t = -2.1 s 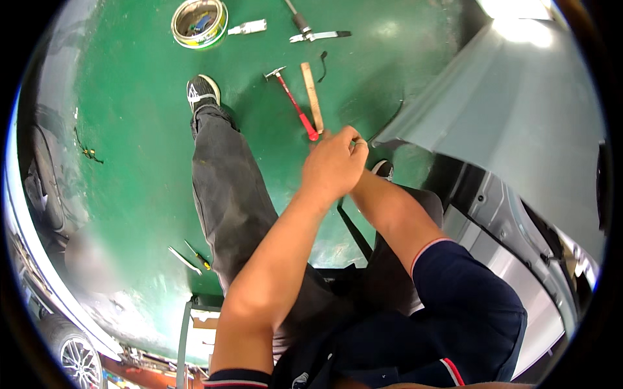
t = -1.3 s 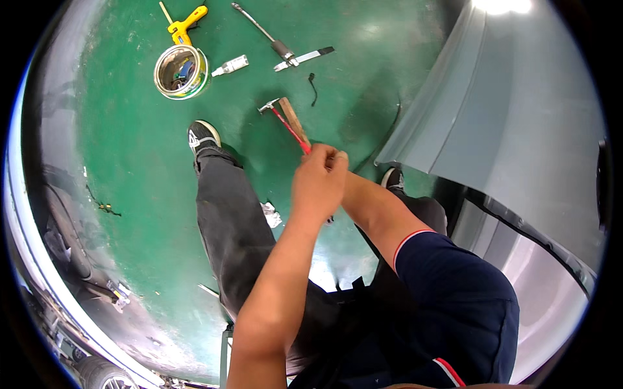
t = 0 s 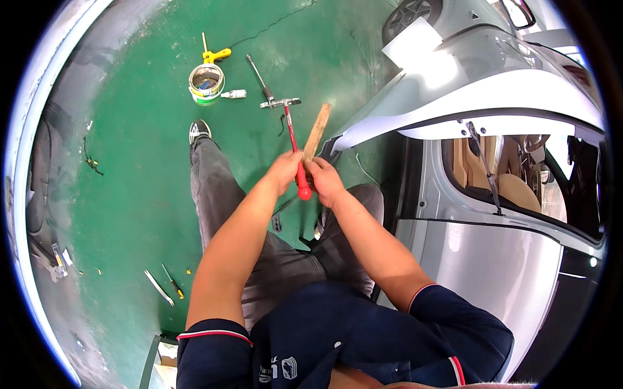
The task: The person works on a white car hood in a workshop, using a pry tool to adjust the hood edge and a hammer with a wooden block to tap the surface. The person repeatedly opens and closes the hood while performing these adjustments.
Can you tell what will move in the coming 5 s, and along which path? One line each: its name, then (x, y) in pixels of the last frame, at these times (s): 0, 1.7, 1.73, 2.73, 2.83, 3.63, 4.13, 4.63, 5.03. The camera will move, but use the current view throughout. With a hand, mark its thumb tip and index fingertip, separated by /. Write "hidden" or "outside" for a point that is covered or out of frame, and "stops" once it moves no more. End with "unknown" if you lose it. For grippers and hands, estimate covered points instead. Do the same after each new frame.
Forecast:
red-handled hammer: (294, 146) (361, 265) (363, 265) (345, 264) (346, 263) (372, 272) (368, 279) (373, 276) (370, 269)
flat wooden stick: (316, 134) (427, 134) (426, 140) (422, 169) (422, 170) (436, 198) (412, 226) (405, 209) (412, 209)
left hand: (302, 154)/(309, 157) (280, 269)/(278, 255) (281, 270)/(280, 257) (294, 284)/(298, 271) (296, 286)/(302, 273) (285, 277)/(290, 267) (280, 289)/(286, 278) (295, 294)/(304, 282) (290, 284)/(297, 272)
right hand: (307, 162)/(302, 162) (408, 238)/(408, 215) (408, 239)/(407, 218) (419, 233)/(404, 232) (415, 230)/(400, 230) (411, 260)/(405, 245) (402, 251)/(397, 253) (401, 231)/(393, 244) (417, 224)/(386, 245)

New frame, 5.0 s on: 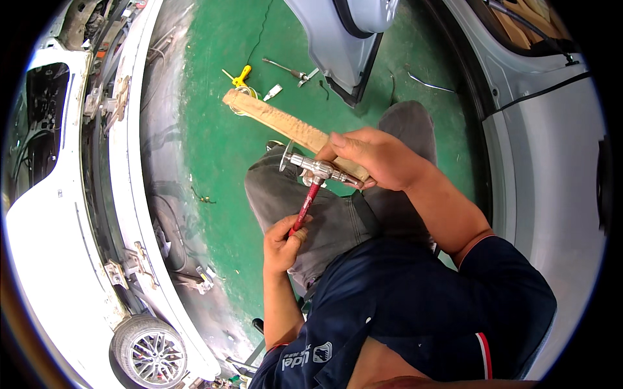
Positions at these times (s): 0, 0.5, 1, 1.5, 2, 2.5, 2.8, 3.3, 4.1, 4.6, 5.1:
red-handled hammer: (308, 202) (302, 197) (303, 182) (284, 181) (289, 182) (292, 186) (305, 195) (324, 210) (337, 202) (245, 134) (281, 79)
flat wooden stick: (292, 127) (298, 122) (289, 124) (332, 128) (313, 75) (293, 79) (303, 80) (296, 125) (342, 136) (339, 154) (340, 171)
left hand: (301, 231)/(306, 218) (296, 225)/(300, 215) (300, 216)/(300, 204) (284, 207)/(275, 198) (286, 212)/(278, 201) (292, 215)/(283, 206) (299, 219)/(292, 209) (310, 231)/(305, 223) (321, 221)/(316, 215) (266, 142)/(269, 139) (290, 81)/(294, 85)
right hand: (332, 135)/(317, 172) (330, 159)/(330, 174) (324, 174)/(321, 176) (355, 167)/(342, 146) (324, 164)/(320, 131) (315, 153)/(316, 143) (314, 134)/(316, 126) (323, 159)/(323, 153) (350, 148)/(348, 151) (351, 168)/(347, 153) (350, 182)/(352, 171)

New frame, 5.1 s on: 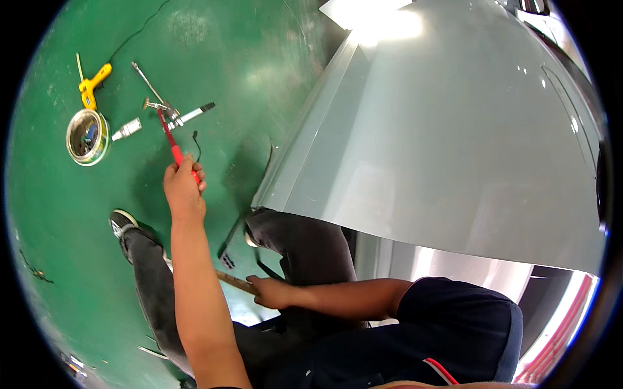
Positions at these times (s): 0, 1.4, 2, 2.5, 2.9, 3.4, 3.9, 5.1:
red-handled hammer: (172, 144) (325, 90) (328, 93) (329, 92) (328, 92) (331, 90) (329, 90) (321, 98)
flat wooden stick: (237, 283) hidden hidden hidden (361, 24) (371, 8) (375, 1) hidden
left hand: (189, 157)/(189, 160) (329, 104)/(329, 100) (328, 108)/(326, 102) (329, 108)/(327, 100) (331, 108)/(328, 102) (332, 107)/(328, 99) (333, 105)/(330, 98) (328, 113)/(326, 104)
right hand: (257, 299)/(250, 282) outside outside outside (393, 12)/(390, 5) (391, 4)/outside outside outside

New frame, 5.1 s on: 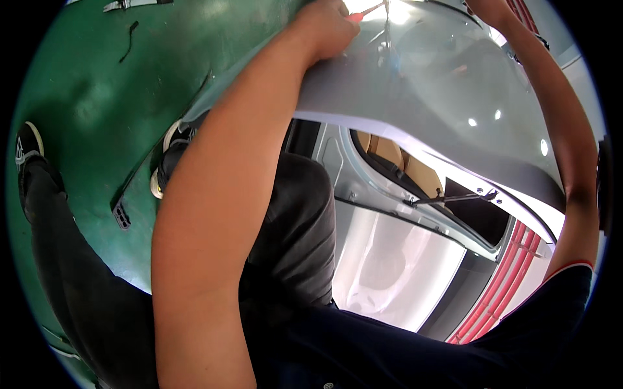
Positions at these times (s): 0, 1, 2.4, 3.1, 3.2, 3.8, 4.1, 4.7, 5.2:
red-handled hammer: (357, 17) (367, 22) (363, 24) (360, 18) (364, 19) (365, 20) stops

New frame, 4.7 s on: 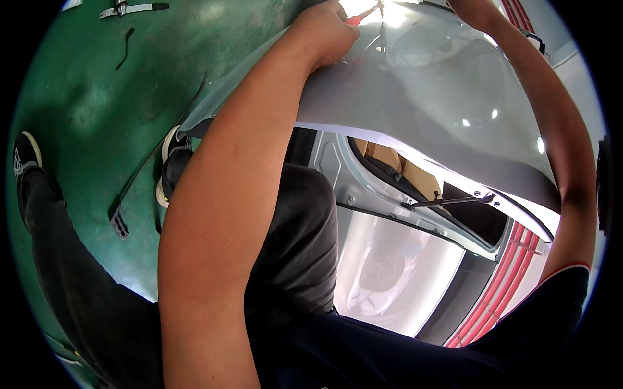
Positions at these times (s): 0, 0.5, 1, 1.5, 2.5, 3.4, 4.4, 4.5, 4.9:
left hand: (356, 36)/(347, 30) (352, 34)/(344, 28) (345, 35)/(339, 30) (347, 35)/(341, 30) (352, 40)/(345, 33) (356, 40)/(347, 34) (345, 39)/(337, 33) stops

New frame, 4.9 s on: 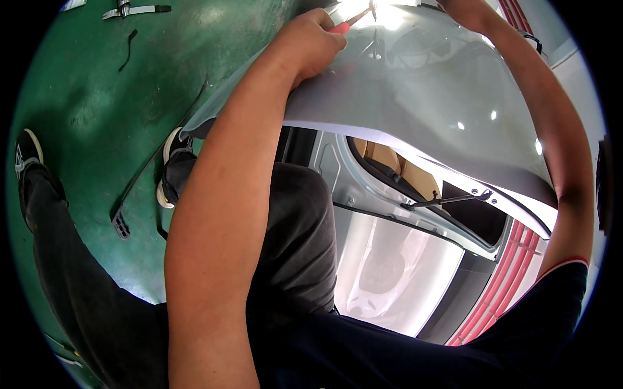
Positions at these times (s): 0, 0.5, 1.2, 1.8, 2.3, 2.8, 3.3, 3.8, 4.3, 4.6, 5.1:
red-handled hammer: (343, 27) (346, 23) (77, 11) outside (499, 12) outside outside (74, 68) (148, 207) (125, 241) (51, 75)
flat wooden stick: hidden hidden outside outside outside outside outside (39, 102) (69, 161) (86, 212) hidden
left hand: (342, 42)/(335, 36) (337, 39)/(331, 34) (85, 4)/outside (394, 40)/(353, 26) (385, 16)/(353, 6) (404, 46)/(369, 23) (397, 52)/(352, 41) (56, 45)/(87, 48) (134, 179)/(136, 178) (142, 221)/(141, 222) unknown
right hand: outside outside (124, 4)/outside outside outside outside outside (70, 74)/(65, 90) (154, 242)/(135, 195) (158, 279)/(144, 231) (58, 123)/(70, 68)

